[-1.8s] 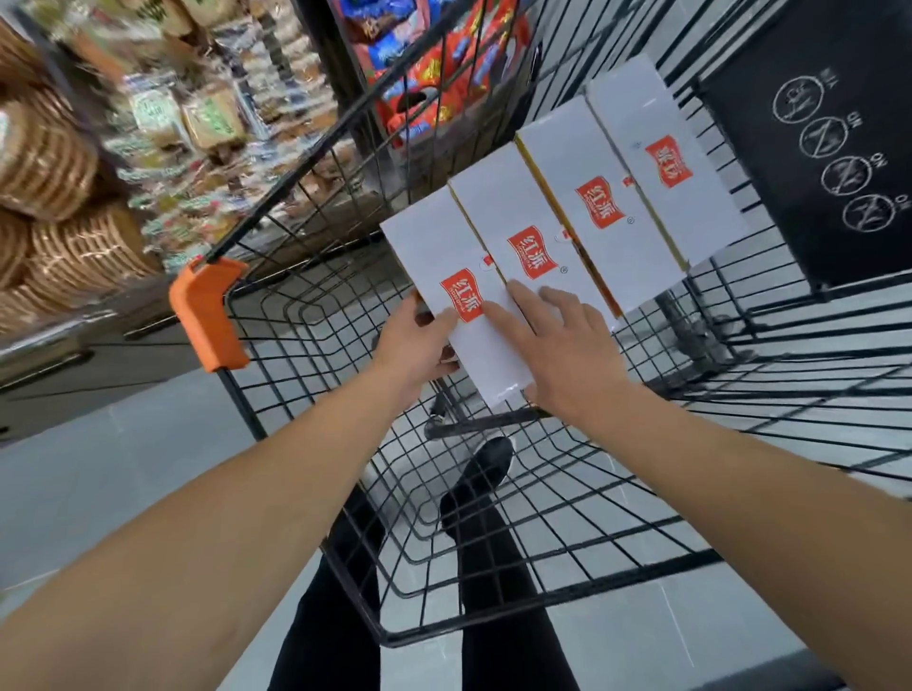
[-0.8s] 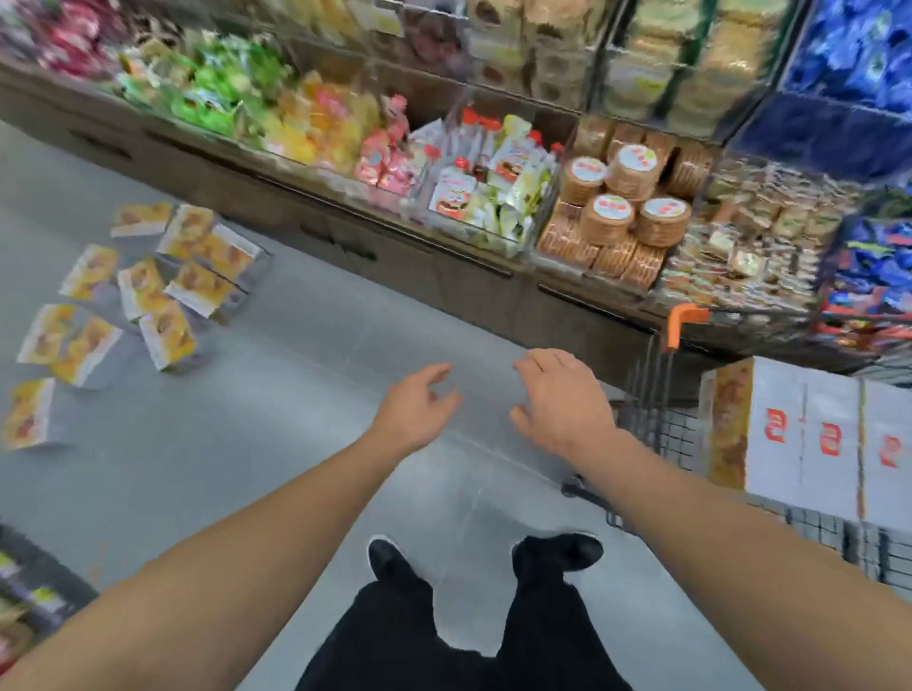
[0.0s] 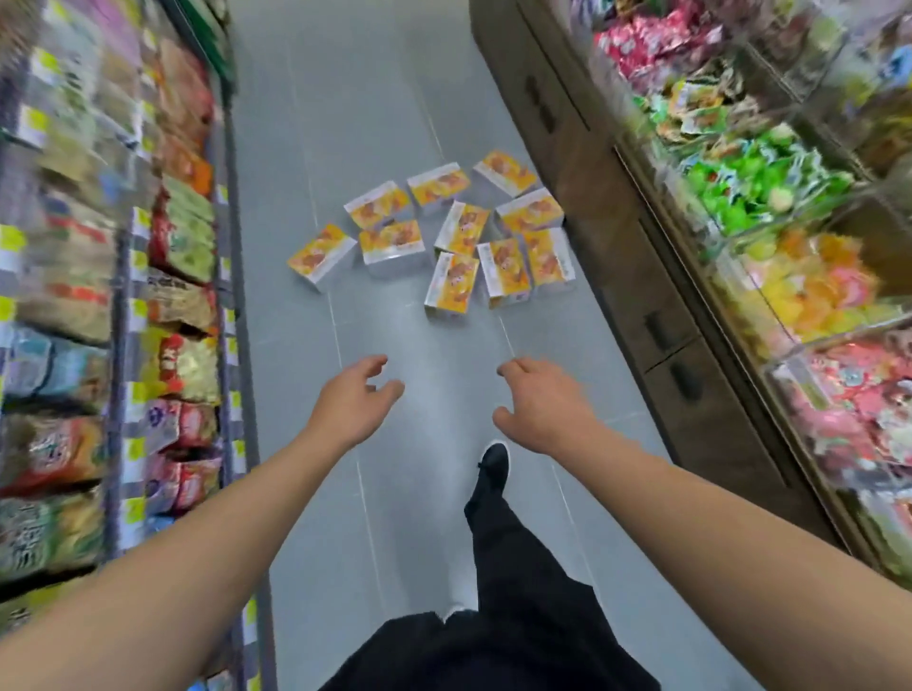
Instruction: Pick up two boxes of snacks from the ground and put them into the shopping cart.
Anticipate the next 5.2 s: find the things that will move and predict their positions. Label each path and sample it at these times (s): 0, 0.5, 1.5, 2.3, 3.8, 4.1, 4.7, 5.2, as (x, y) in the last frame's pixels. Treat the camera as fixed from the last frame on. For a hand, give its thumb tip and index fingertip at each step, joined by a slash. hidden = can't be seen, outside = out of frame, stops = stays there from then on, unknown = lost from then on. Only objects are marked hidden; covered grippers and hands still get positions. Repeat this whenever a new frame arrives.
yellow and white snack box: (452, 284) (452, 284) (453, 282) (442, 219) (515, 383) outside outside outside
left hand: (401, 383)/(388, 359) (365, 224)/(355, 215) (435, 272)/(428, 270) (423, 225)/(428, 221) (474, 350)/(542, 329) (578, 628)/(667, 616) outside outside
right hand: (499, 403)/(504, 363) (473, 241)/(473, 224) (453, 286)/(465, 283) (455, 213)/(466, 206) (485, 410)/(585, 399) outside outside outside

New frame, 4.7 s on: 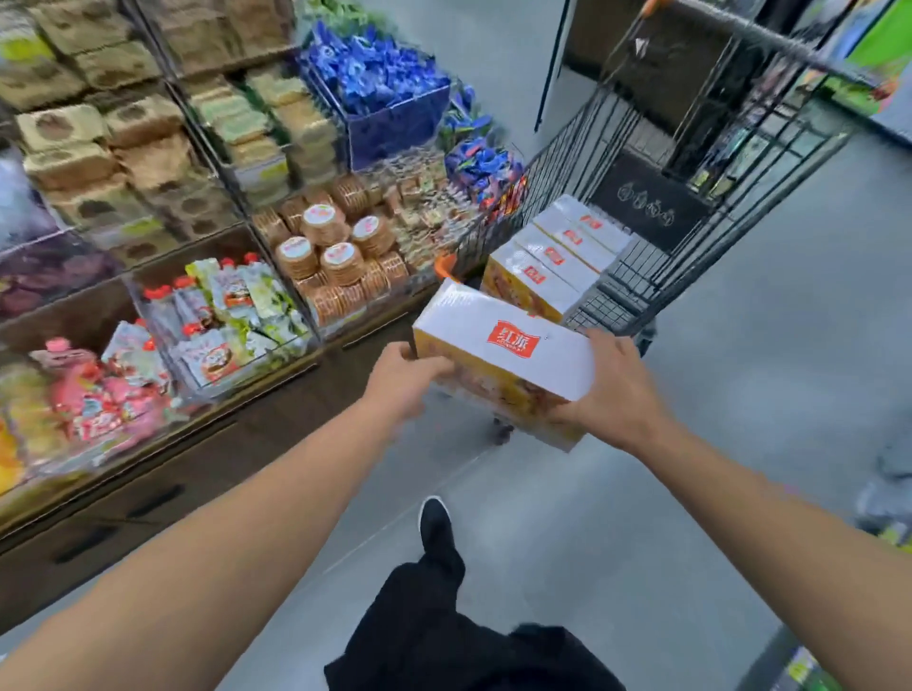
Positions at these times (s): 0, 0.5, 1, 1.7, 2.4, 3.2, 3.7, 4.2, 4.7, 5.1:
yellow and white snack box: (504, 359) (532, 259) (522, 272) (503, 301) stops
left hand: (458, 360)/(431, 354) (541, 255)/(536, 259) (531, 265)/(526, 264) (506, 295)/(493, 296) (478, 300)/(467, 303) outside outside outside outside outside
right hand: (545, 409)/(575, 345) (556, 305)/(592, 264) (553, 313)/(546, 259) (535, 336)/(521, 289) (494, 321)/(481, 308) outside outside outside outside outside

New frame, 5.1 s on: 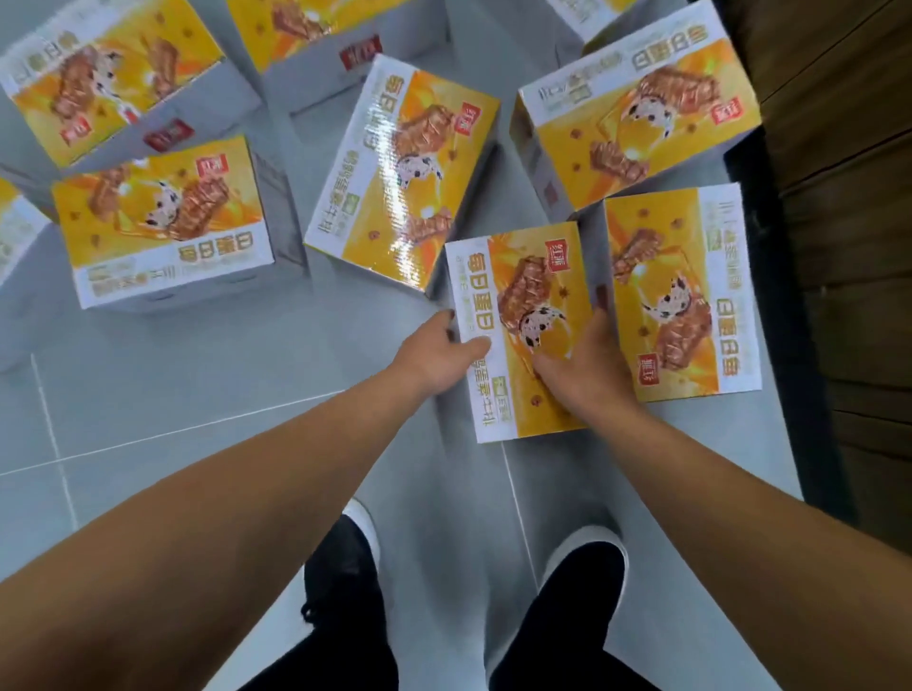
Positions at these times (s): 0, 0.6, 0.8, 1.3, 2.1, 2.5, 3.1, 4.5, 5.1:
yellow and white snack box: (523, 331) (571, 396) hidden hidden hidden hidden hidden hidden hidden
left hand: (491, 342)/(476, 324) (438, 551)/(402, 294) unknown
right hand: (518, 340)/(589, 294) (615, 520)/(747, 400) unknown

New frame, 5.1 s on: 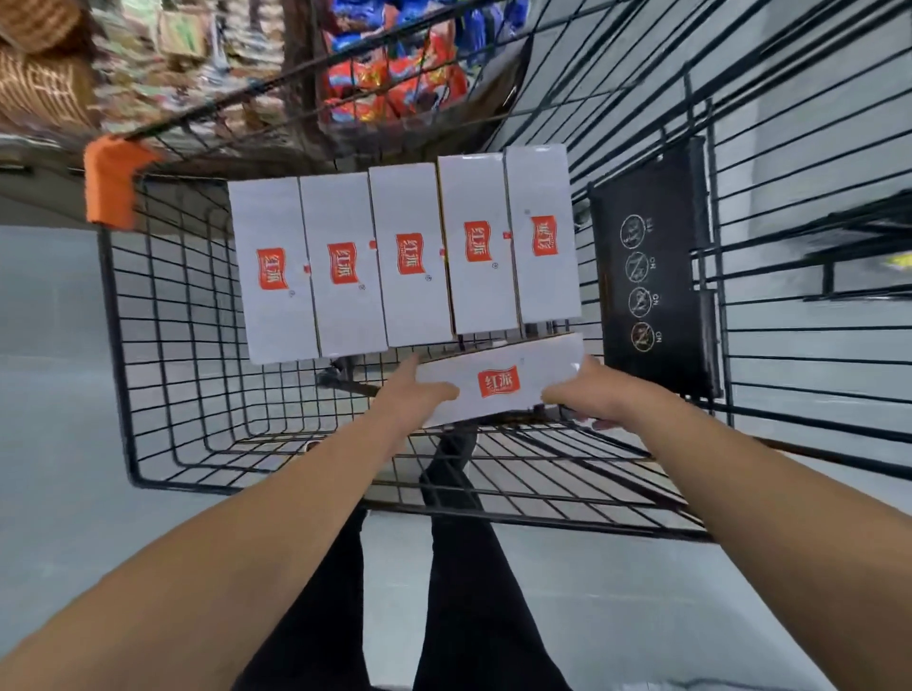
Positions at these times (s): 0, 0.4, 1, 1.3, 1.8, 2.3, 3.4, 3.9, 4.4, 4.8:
left hand: (459, 390)/(423, 357) (458, 387)/(419, 353) (318, 397)/(307, 361) outside outside outside outside outside outside outside
right hand: (544, 399)/(558, 386) (528, 383)/(571, 354) (374, 385)/(395, 341) (15, 544)/(46, 477) outside outside outside outside outside outside

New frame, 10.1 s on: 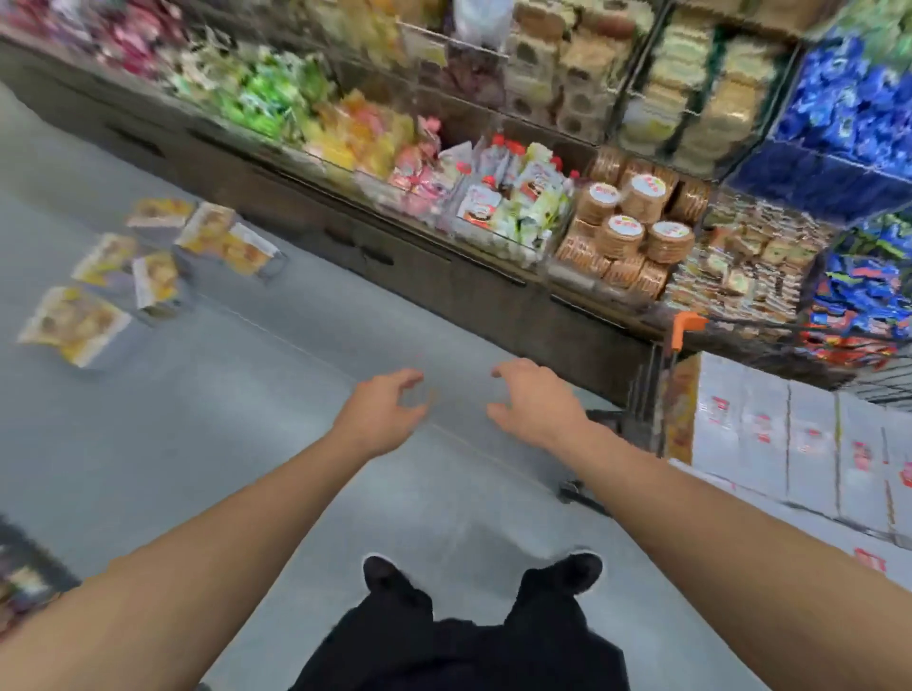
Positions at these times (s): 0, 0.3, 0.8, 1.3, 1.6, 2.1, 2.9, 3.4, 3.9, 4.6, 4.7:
yellow and white snack box: (97, 335) (97, 335) (97, 335) (97, 335) (97, 335) (97, 335) (72, 326) outside outside outside outside
left hand: (433, 402)/(422, 373) (168, 396)/(162, 365) outside outside outside (8, 328)/(3, 330) (56, 342)/(44, 341) outside outside outside outside
right hand: (488, 404)/(494, 370) (237, 385)/(250, 347) (48, 270)/(58, 251) outside outside (60, 291)/(66, 282) (79, 311)/(93, 298) outside outside outside outside

